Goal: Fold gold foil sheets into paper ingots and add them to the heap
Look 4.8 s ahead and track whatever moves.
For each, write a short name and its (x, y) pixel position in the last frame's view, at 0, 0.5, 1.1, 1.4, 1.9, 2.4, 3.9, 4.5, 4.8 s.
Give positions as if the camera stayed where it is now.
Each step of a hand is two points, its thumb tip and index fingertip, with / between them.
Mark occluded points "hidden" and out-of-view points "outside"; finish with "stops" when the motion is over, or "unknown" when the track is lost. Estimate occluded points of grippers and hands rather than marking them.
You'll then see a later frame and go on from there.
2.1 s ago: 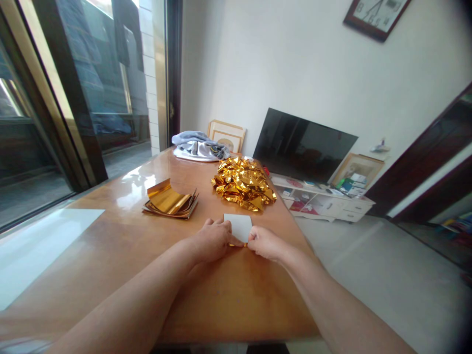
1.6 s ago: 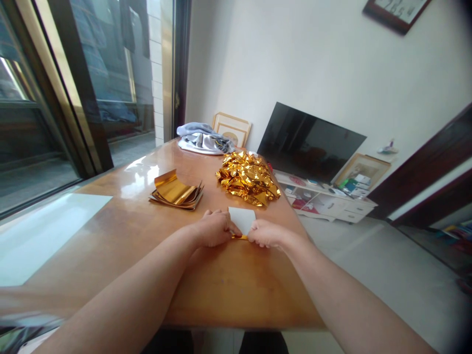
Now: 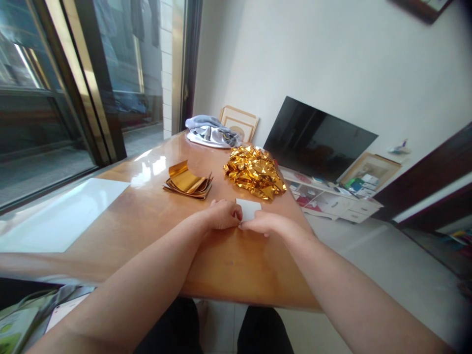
gold foil sheet with white backing: (248, 211) (248, 213) (249, 214) (249, 213) (249, 212) (251, 202) (246, 212) stops
left hand: (238, 223)/(240, 221) (235, 222)/(239, 221) (235, 221)/(237, 221) (235, 222)/(238, 221) (237, 210)/(239, 209) (251, 204)/(248, 204) (234, 218)/(234, 218) stops
right hand: (240, 232)/(248, 231) (255, 232)/(257, 229) (265, 232)/(272, 233) (269, 228)/(272, 230) (264, 227)/(266, 226) (255, 217)/(256, 219) (254, 224)/(253, 225) stops

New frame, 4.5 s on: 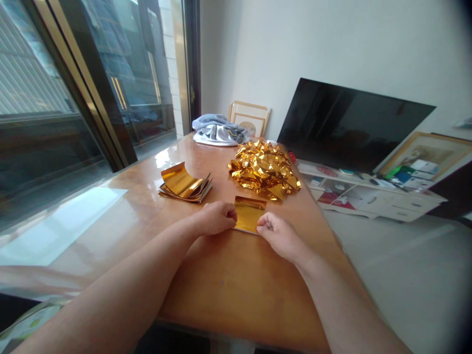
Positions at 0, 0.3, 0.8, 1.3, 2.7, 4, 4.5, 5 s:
left hand: (232, 223)/(235, 223) (232, 224)/(235, 224) (236, 226)/(248, 229) (242, 233)/(246, 239) (245, 235)/(251, 239) (232, 228)/(236, 232) (223, 223)/(228, 227) (231, 221)/(235, 225)
right hand: (259, 229)/(259, 228) (259, 231)/(259, 227) (258, 231)/(259, 227) (258, 231)/(259, 228) (271, 246)/(260, 240) (257, 244)/(247, 228) (252, 244)/(235, 225) (253, 243)/(233, 227)

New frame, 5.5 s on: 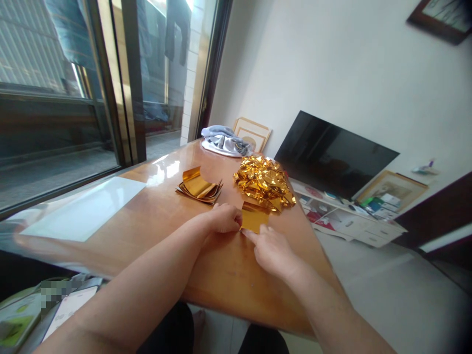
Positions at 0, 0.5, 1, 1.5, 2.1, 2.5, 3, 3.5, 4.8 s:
left hand: (238, 228)/(239, 228) (235, 228)/(238, 227) (234, 228)/(237, 229) (257, 218)/(251, 218) (244, 217)/(247, 217) (246, 228)/(246, 228) (249, 238)/(250, 240) (243, 231)/(244, 236) (244, 230)/(255, 235)
right hand: (259, 243)/(243, 232) (280, 250)/(266, 245) (261, 237)/(260, 238) (260, 225)/(262, 228) (277, 215)/(275, 212) (278, 216)/(276, 213) (264, 241)/(261, 243) (262, 236)/(260, 239) (261, 235)/(260, 236)

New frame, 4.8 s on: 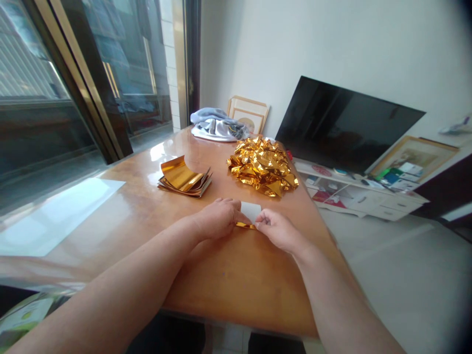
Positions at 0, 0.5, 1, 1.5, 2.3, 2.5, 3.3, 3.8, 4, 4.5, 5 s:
left hand: (237, 222)/(251, 226) (243, 228)/(252, 231) (242, 227)/(250, 230) (240, 227)/(249, 230) (227, 221)/(240, 224) (226, 222)/(238, 224) (231, 219)/(236, 220) (236, 220)/(235, 218) (234, 219)/(233, 217) (232, 218)/(235, 219) (235, 217)/(239, 214)
right hand: (257, 225)/(257, 226) (267, 224)/(266, 224) (261, 237)/(256, 235) (263, 233)/(255, 218) (254, 241)/(244, 224) (254, 242)/(242, 221) (250, 242)/(230, 221) (249, 242)/(230, 228) (261, 230)/(253, 221) (255, 224)/(251, 225) unknown

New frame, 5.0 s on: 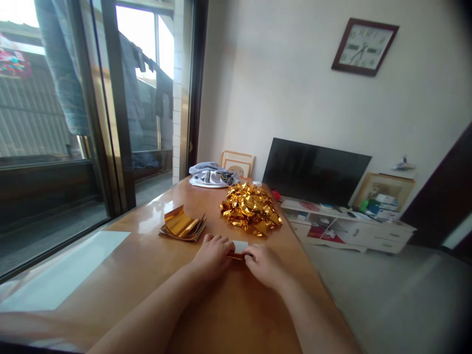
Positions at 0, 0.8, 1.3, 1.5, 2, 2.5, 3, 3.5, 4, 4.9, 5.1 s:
gold foil sheet with white backing: (238, 250) (240, 247) (240, 246) (241, 248) (245, 248) (234, 245) (240, 260) (233, 284) (237, 282) stops
left hand: (229, 259)/(233, 256) (238, 252)/(236, 258) (236, 249)/(234, 256) (239, 254)/(239, 258) (227, 246)/(228, 248) (241, 249)/(234, 260) (239, 250)/(241, 256) (243, 261)/(238, 259) (241, 259)/(237, 261) stops

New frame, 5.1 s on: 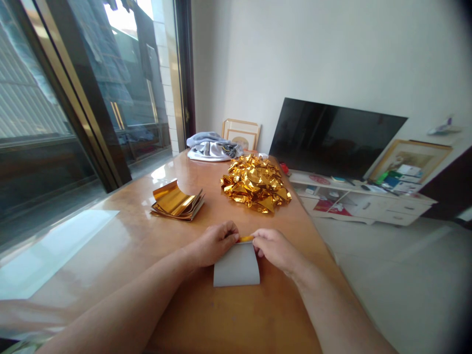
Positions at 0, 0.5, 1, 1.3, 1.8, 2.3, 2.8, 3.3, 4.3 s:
gold foil sheet with white backing: (237, 262) (240, 263) (243, 261) (244, 260) (241, 257) (240, 258) (240, 253) (242, 246) (244, 246)
left hand: (240, 236)/(236, 241) (228, 229)/(229, 230) (235, 258)/(233, 266) (235, 255)/(232, 262) (230, 249)/(232, 253) (231, 248)/(238, 249) (241, 270)/(238, 250) (244, 253)/(236, 253) (234, 244)/(235, 241)
right hand: (256, 243)/(255, 250) (256, 242)/(253, 247) (258, 242)/(255, 245) (258, 241)/(255, 244) (257, 241)/(256, 245) (260, 259)/(257, 254) (256, 272)/(254, 268) (257, 250)/(255, 245) (255, 240)/(260, 249)

